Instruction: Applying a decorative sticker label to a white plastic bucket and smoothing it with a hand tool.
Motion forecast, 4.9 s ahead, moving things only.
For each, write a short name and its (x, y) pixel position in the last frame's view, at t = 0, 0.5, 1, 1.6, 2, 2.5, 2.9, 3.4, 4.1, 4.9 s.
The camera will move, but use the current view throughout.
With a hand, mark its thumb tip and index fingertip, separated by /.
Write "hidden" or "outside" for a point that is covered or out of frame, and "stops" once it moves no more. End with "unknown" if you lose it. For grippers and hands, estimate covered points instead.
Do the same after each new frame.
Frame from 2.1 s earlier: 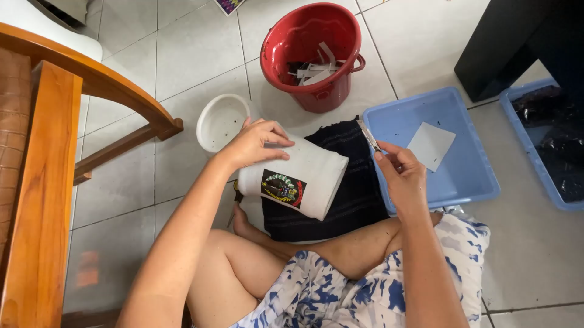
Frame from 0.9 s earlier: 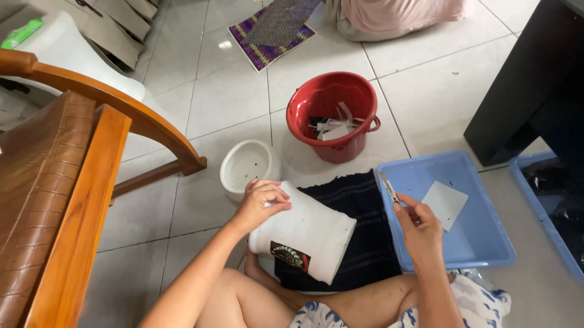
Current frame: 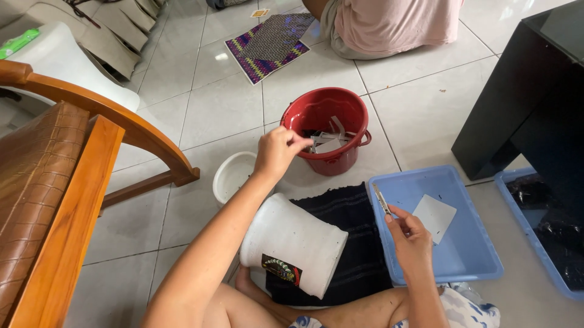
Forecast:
silver utility knife: (386, 209) (389, 208) (389, 209) (391, 208) (388, 209) (389, 209) (390, 209) (389, 208) (430, 209) (416, 254)
left hand: (313, 144)/(300, 150) (312, 117)/(316, 121) (321, 131)/(321, 138) (320, 134)/(321, 137) (314, 140)/(311, 137) (319, 138)/(322, 127) (321, 141)/(321, 139) (320, 130)/(318, 128) (394, 150)/(390, 135) (409, 105)/(370, 91)
right hand: (388, 217)/(387, 207) (391, 217)/(390, 207) (391, 217)/(390, 207) (393, 217)/(393, 209) (391, 221)/(392, 212) (392, 218)/(392, 210) (392, 218)/(392, 211) (391, 219)/(391, 211) (429, 220)/(430, 211) (416, 258)/(418, 254)

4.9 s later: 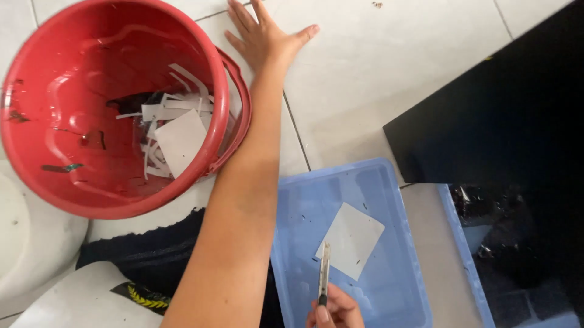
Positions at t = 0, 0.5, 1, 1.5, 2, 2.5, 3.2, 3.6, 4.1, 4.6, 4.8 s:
white plastic pot with emblem stickers: (96, 308) (96, 308) (96, 308) (96, 308) (96, 308) (96, 308) (96, 308) (96, 308) (96, 308) outside (168, 307)
silver utility knife: (323, 290) (326, 281) (332, 283) (320, 299) (319, 299) (316, 299) (320, 303) (372, 323) (361, 312) (286, 301) outside
left hand: (318, 30)/outside (297, 42)/(301, 42) (287, 46)/(275, 51) (102, 96)/(115, 90) (99, 105)/(125, 99) (127, 126)/(109, 132) (108, 135)/(114, 125) (296, 273)/(334, 242) (323, 301)/(343, 272) outside outside
right hand: (322, 301)/(325, 284) (323, 297)/(323, 280) (329, 304)/(332, 277) (318, 321)/(323, 291) (315, 322)/(321, 292) (314, 322)/(319, 290) (318, 324)/(323, 294) outside/(376, 315) outside/(368, 310) (288, 322)/(284, 303) outside

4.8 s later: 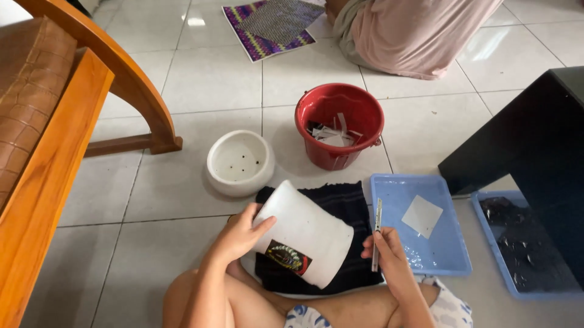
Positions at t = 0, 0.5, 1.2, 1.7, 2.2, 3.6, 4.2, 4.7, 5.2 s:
white plastic pot with emblem stickers: (301, 235) (305, 231) (306, 219) (303, 219) (301, 215) stops
silver utility knife: (377, 233) (367, 253) (375, 197) (373, 241) (338, 234) (333, 229) (330, 235) (329, 246) (328, 258)
left hand: (274, 218)/(261, 203) (277, 210)/(268, 224) (276, 202)/(274, 215) (317, 252)/(325, 221) (314, 228)/(325, 206) (309, 223)/(324, 200) (310, 218)/(323, 200) stops
right hand: (378, 234)/(375, 240) (367, 256)/(364, 257) (374, 198)/(374, 197) (371, 249)/(375, 244) (337, 242)/(340, 237) (331, 235)/(335, 232) (329, 245)/(333, 242) (325, 257)/(330, 255) (324, 269)/(329, 266)

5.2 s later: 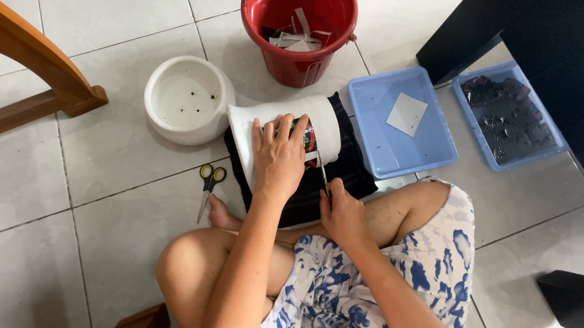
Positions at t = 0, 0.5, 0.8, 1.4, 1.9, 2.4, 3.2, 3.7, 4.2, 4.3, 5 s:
white plastic pot with emblem stickers: (284, 141) (285, 143) (287, 143) (293, 154) stops
silver utility knife: (325, 182) (353, 164) (350, 160) (362, 151) (365, 146) (366, 148) stops
left hand: (298, 144)/(306, 118) (322, 152)/(317, 133) (324, 152)/(322, 152) (316, 30)/(315, 24) (297, 25)/(298, 29) (293, 30)/(296, 27) (292, 24)/outside (288, 3)/outside (303, 12)/outside (291, 5)/outside outside/(297, 15)
right hand: (322, 194)/(328, 190) (352, 170)/(352, 168) (350, 167)/(349, 164) (360, 157)/(357, 155) (366, 150)/(359, 151) (366, 152)/(360, 152) stops

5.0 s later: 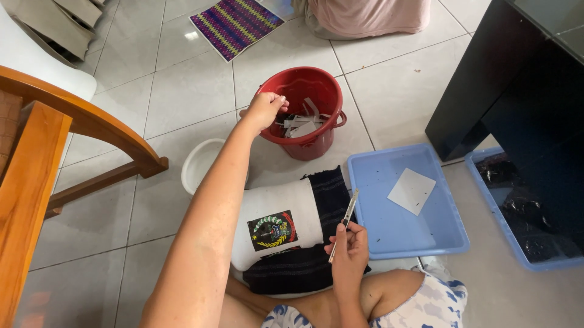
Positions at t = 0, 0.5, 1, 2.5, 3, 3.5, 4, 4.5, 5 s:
left hand: (282, 95)/(288, 107) (296, 103)/(287, 104) (293, 104)/(291, 106) (291, 95)/(291, 111) (282, 101)/(289, 107) (273, 124)/(287, 112) (297, 97)/(303, 96) (274, 126)/(291, 93) (241, 145)/(231, 128)

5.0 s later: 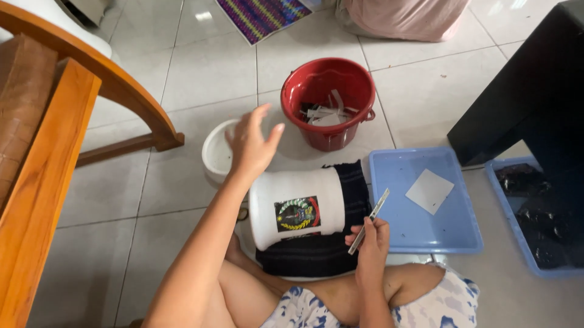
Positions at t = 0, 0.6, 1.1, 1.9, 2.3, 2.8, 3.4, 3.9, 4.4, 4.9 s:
white plastic pot with emblem stickers: (296, 206) (298, 208) (301, 212) (302, 209) (305, 209) (302, 210) (306, 213) (315, 217) stops
silver utility knife: (370, 220) (355, 209) (322, 155) (374, 215) (374, 215) (357, 239) (364, 239) (390, 230) (391, 228) (378, 226)
left hand: (278, 128)/(270, 111) (247, 201)/(261, 195) (274, 238)/(288, 249) (300, 179)/(316, 183) (302, 175)/(317, 167) (304, 174)/(304, 161) (296, 176)/(290, 163) (298, 177)/(289, 167) (299, 172)/(287, 167) (290, 181)/(288, 171)
right hand: (369, 221)/(367, 223) (353, 214)/(351, 215) (324, 163)/(327, 167) (373, 218)/(371, 217) (373, 218)/(370, 216) (320, 265)/(349, 237) (339, 249)/(358, 233) (355, 235)/(377, 224) (353, 233)/(377, 222) (380, 229)/(382, 223)

